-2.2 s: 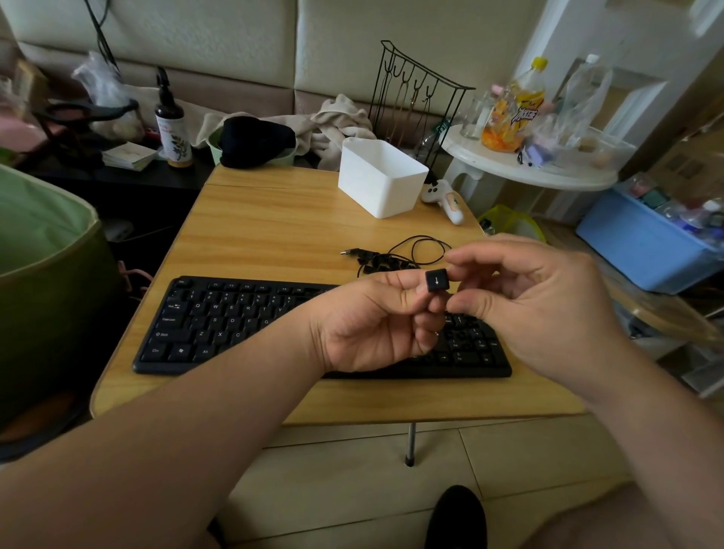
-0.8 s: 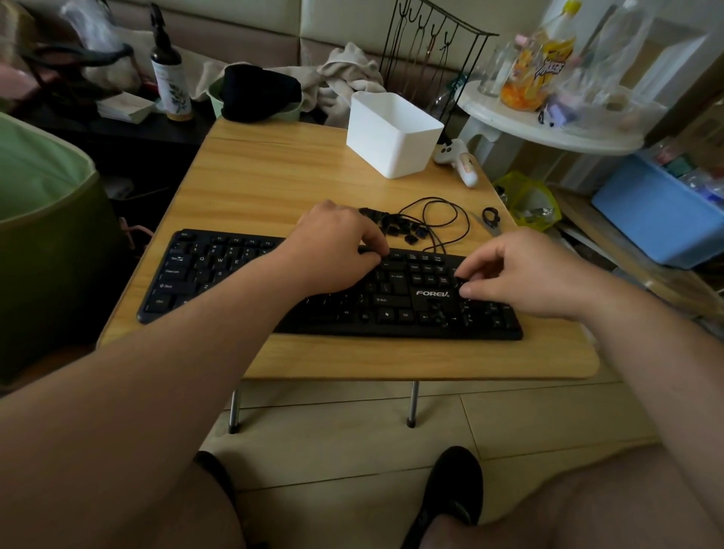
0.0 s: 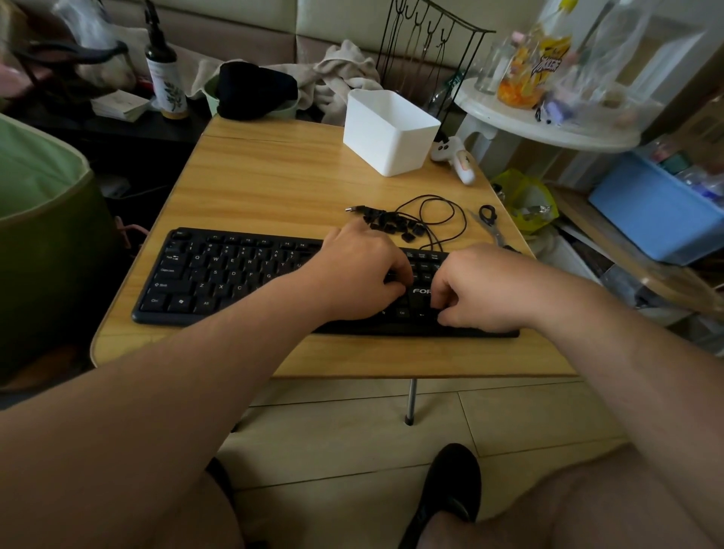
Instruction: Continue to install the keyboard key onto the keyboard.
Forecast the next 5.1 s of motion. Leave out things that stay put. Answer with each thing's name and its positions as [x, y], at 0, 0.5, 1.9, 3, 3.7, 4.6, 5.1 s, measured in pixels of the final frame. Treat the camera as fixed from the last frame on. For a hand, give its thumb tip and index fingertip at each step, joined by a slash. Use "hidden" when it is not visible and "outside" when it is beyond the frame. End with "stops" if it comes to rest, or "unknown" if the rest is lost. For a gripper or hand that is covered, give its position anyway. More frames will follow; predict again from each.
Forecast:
small black keycap: hidden hidden [362, 213] [411, 181] [412, 184] [368, 191] [326, 234]
left hand: [405, 282]/[413, 279] [410, 283]/[421, 286] [364, 221]/[376, 211] [407, 175]/[419, 188] [408, 178]/[418, 194] [372, 169]/[370, 198] [294, 211]/[298, 213]
right hand: [434, 314]/[430, 307] [426, 318]/[431, 315] [416, 240]/[427, 245] [411, 191]/[414, 167] [410, 196]/[416, 175] [373, 195]/[368, 185] [325, 233]/[328, 233]

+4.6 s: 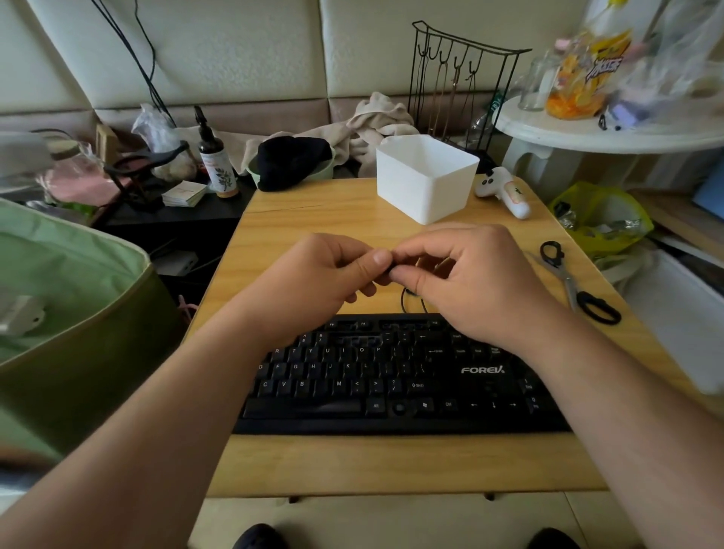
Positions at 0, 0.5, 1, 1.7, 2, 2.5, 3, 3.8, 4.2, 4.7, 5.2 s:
small black keycap: [388, 269] [352, 312] [341, 321] hidden hidden hidden hidden hidden hidden hidden hidden
small black keycap: hidden hidden hidden hidden hidden [419, 275] [419, 244] [429, 258] [446, 257] [470, 282] [519, 323]
left hand: [388, 247]/[393, 276] [320, 288]/[326, 289] [336, 311]/[337, 310] [346, 319]/[346, 315] [368, 294]/[371, 288] [417, 281]/[411, 275] [410, 234]/[424, 258] [420, 242]/[440, 268] [432, 250]/[454, 273] [453, 275]/[471, 298] [498, 334]/[513, 347]
right hand: [394, 273]/[388, 262] [351, 312]/[355, 311] [349, 319]/[346, 321] [359, 311]/[351, 321] [445, 258]/[427, 256] [431, 281]/[417, 274] [418, 251]/[417, 227] [423, 274]/[429, 251] [430, 276]/[440, 250] [470, 299]/[471, 269] [522, 335]/[513, 312]

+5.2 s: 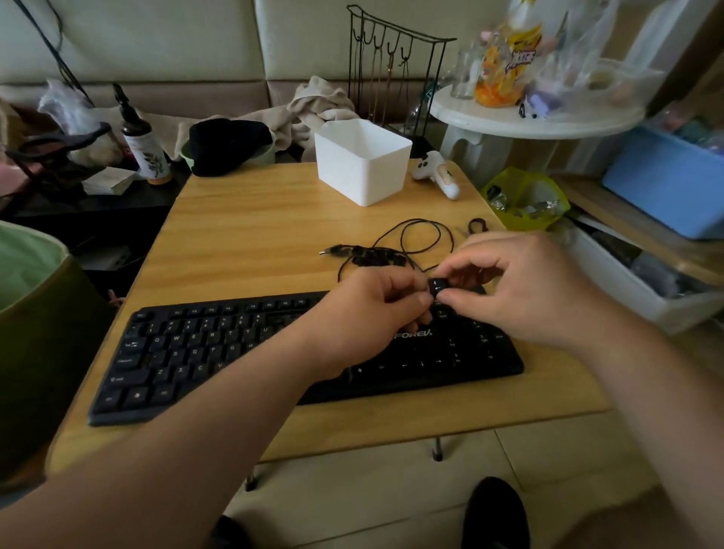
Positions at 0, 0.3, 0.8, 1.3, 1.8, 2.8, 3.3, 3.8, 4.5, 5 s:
small black keycap: [438, 286] [460, 287] [450, 325] [446, 327] [449, 328] [449, 331] [445, 316] [445, 330] [437, 323] [461, 313]
left hand: [422, 298]/[434, 308] [399, 283]/[420, 284] [416, 323]/[439, 309] [423, 329]/[450, 318] [426, 328]/[454, 315] [392, 300]/[412, 293] [407, 310]/[426, 302] [415, 319]/[430, 308] [424, 328]/[442, 317] [418, 325]/[437, 320]
right hand: [440, 296]/[432, 276] [462, 301]/[455, 282] [450, 331]/[444, 314] [444, 333]/[441, 325] [446, 329]/[446, 328] [444, 330]/[449, 341] [440, 320]/[447, 329] [443, 330]/[436, 325] [433, 320]/[434, 326] [456, 315]/[456, 318]

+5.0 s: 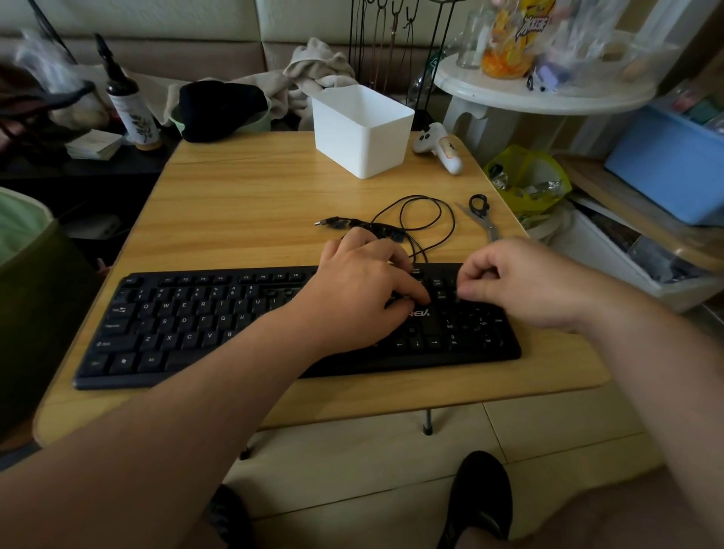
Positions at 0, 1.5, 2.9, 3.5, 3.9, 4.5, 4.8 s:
small black keycap: [459, 288] [446, 309] [445, 306] [440, 305] [451, 302] [452, 310] [452, 295]
left hand: [415, 299]/[435, 293] [422, 318]/[448, 305] [422, 316]/[443, 304] [418, 307]/[438, 302] [415, 305]/[445, 290] [416, 308]/[443, 300] [416, 308]/[442, 298]
right hand: [453, 290]/[454, 292] [451, 307]/[433, 296] [450, 307]/[439, 294] [428, 307]/[443, 305] [456, 307]/[443, 293] [454, 311]/[446, 303] [451, 297]/[447, 292]

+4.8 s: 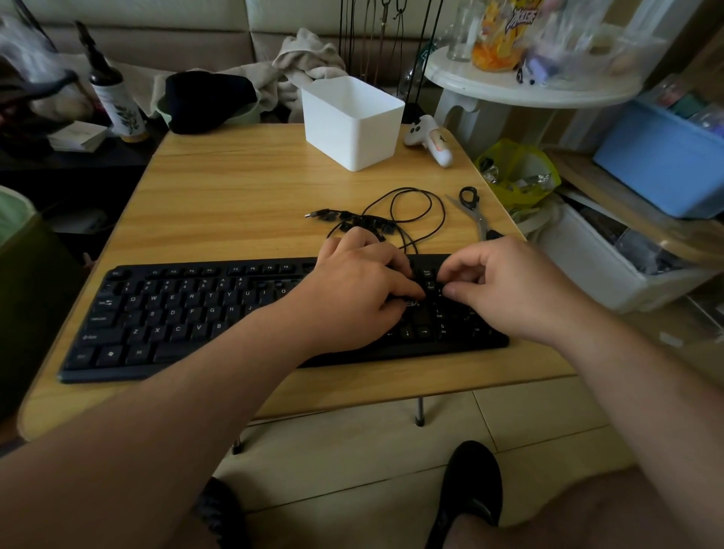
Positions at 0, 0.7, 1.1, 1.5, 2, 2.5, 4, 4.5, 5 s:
small black keycap: [441, 285] [431, 290] [425, 292] [423, 287] [426, 294] [426, 294] [440, 295] [438, 292] [435, 292]
left hand: [406, 298]/[431, 288] [409, 306]/[437, 297] [406, 303]/[431, 299] [407, 302]/[430, 299] [405, 301]/[430, 299] [408, 302]/[430, 301] [412, 296]/[425, 294] [423, 305]/[427, 297] [414, 294]/[421, 296]
right hand: [441, 288]/[436, 282] [430, 287]/[425, 293] [430, 293]/[427, 293] [424, 291]/[428, 294] [422, 292]/[445, 291] [421, 290]/[440, 291] [445, 292]/[433, 291] [434, 290]/[434, 294] [439, 287]/[443, 295]

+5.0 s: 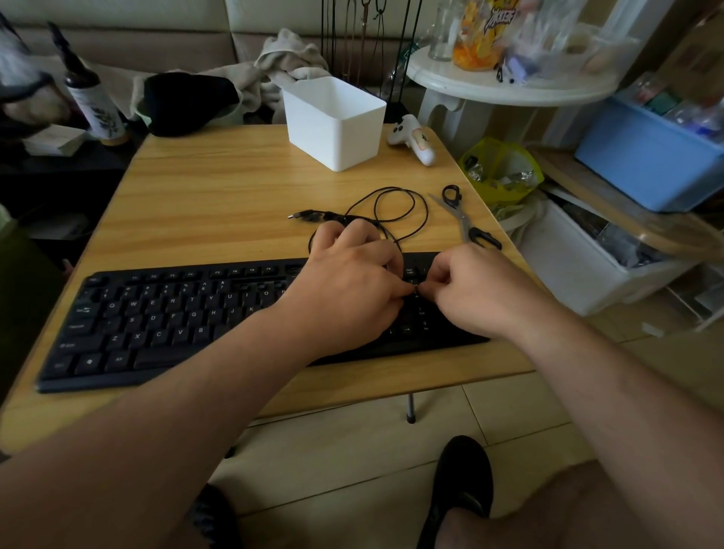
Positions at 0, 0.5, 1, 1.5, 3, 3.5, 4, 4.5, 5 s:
left hand: [396, 293]/[404, 294] [397, 297]/[410, 295] [401, 304]/[421, 288] [396, 306]/[408, 293] [394, 307]/[407, 298] [380, 275]/[395, 271] [325, 231]/[341, 222] [364, 266]/[383, 258] [374, 277]/[392, 273]
right hand: [421, 284]/[425, 293] [427, 296]/[409, 288] [429, 296]/[414, 283] [424, 298]/[413, 289] [408, 290]/[410, 294] [410, 289]/[419, 296] [404, 286]/[416, 287] [422, 303]/[397, 291] [413, 305]/[398, 297]

